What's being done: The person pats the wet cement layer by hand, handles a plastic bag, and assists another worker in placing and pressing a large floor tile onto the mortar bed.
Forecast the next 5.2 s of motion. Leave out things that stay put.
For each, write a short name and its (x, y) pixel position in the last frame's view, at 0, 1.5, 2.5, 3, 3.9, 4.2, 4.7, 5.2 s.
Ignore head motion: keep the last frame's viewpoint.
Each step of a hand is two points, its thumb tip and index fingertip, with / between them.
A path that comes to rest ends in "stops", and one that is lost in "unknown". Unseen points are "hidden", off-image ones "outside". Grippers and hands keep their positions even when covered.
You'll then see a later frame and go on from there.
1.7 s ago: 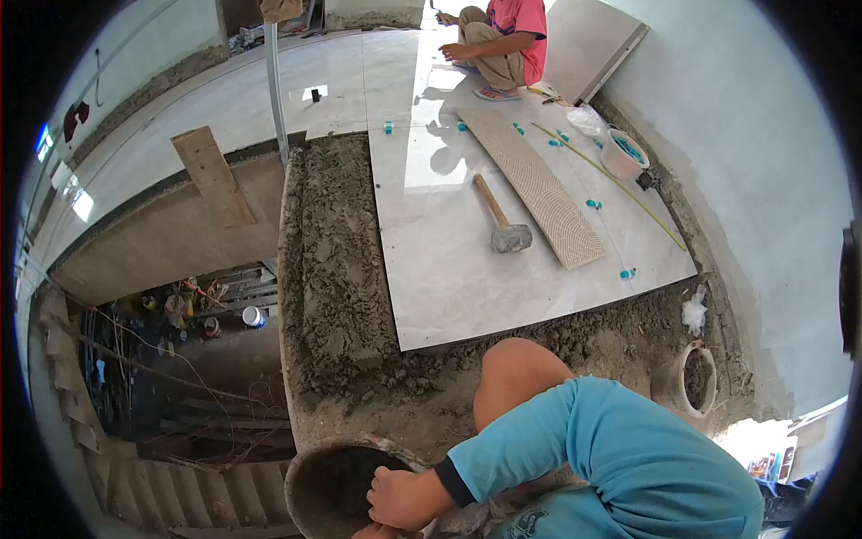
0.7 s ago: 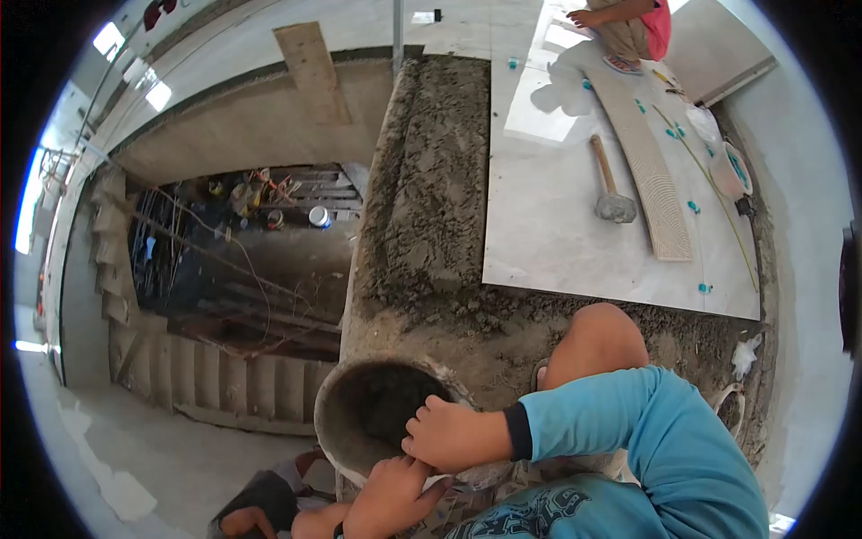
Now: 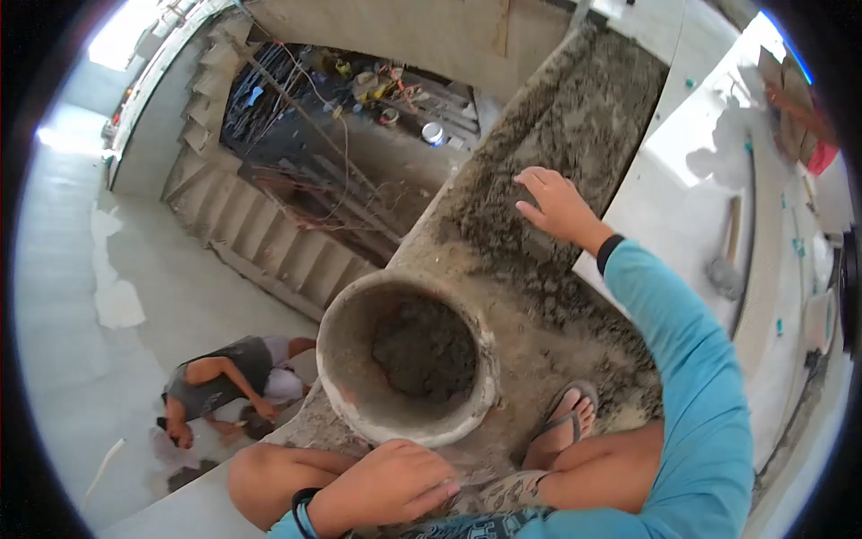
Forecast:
left hand: (451, 496)/(446, 484) (436, 470)/(433, 464) (435, 490)/(435, 478) (438, 493)/(438, 481) (440, 490)/(439, 477) (464, 504)/(464, 481) (472, 494)/(471, 472) (480, 485)/(482, 465)
right hand: (520, 209)/(516, 186) (558, 179)/(560, 172) (557, 192)/(560, 186) (575, 190)/(575, 180) (545, 210)/(561, 209) (545, 218)/(555, 208) (540, 216)/(551, 217) (544, 220)/(553, 216)

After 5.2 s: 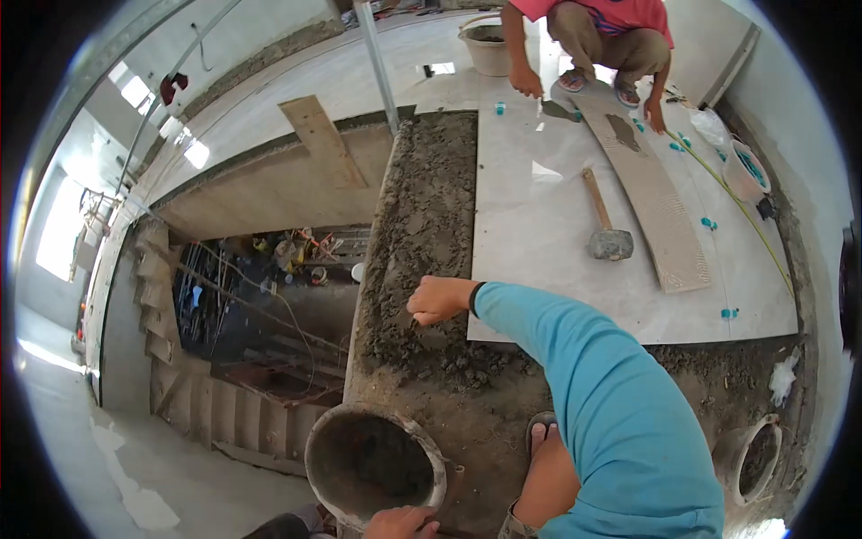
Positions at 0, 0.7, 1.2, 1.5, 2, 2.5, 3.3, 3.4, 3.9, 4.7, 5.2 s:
left hand: (435, 527)/(433, 513) (435, 526)/(426, 506) (427, 527)/(417, 507) (425, 532)/(415, 513) (424, 536)/(415, 517) (429, 532)/(422, 512) (435, 520)/(427, 502) (435, 519)/(429, 502) (436, 518)/(429, 500) stops
right hand: (415, 322)/(423, 314) (436, 305)/(443, 294) (437, 353)/(437, 342) (396, 343)/(405, 328) (386, 355)/(395, 345) (409, 362)/(412, 349) (420, 358)/(421, 349) (423, 359)/(423, 349) (427, 358)/(428, 349) (431, 356)/(431, 348) (434, 356)/(434, 348)

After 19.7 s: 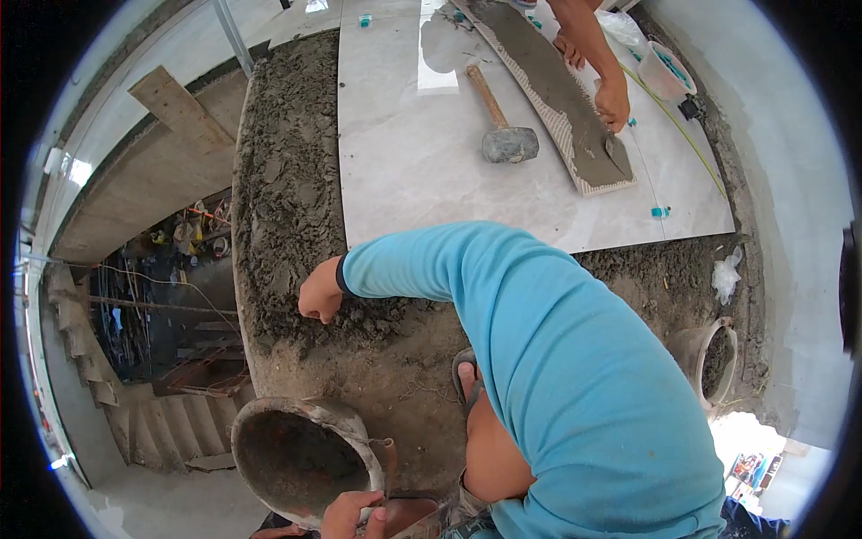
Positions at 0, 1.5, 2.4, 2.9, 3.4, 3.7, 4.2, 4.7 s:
cement-stained mortar bucket: (307, 464) (308, 463) (306, 465) (280, 482) (274, 494) (281, 490) (280, 498) (284, 492)
left hand: (382, 510)/(380, 496) (382, 509)/(382, 496) (380, 510)/(380, 497) (374, 518)/(369, 504) (378, 524)/(374, 509) (372, 524)/(369, 514) (371, 537)/(363, 522) (382, 534)/(371, 517)
right hand: (327, 324)/(329, 313) (328, 321)/(330, 311) (326, 321)/(327, 311) (315, 320)/(314, 309) (290, 340)/(297, 328) (267, 351)/(276, 351) (280, 345)/(294, 344) (293, 347)/(295, 333)

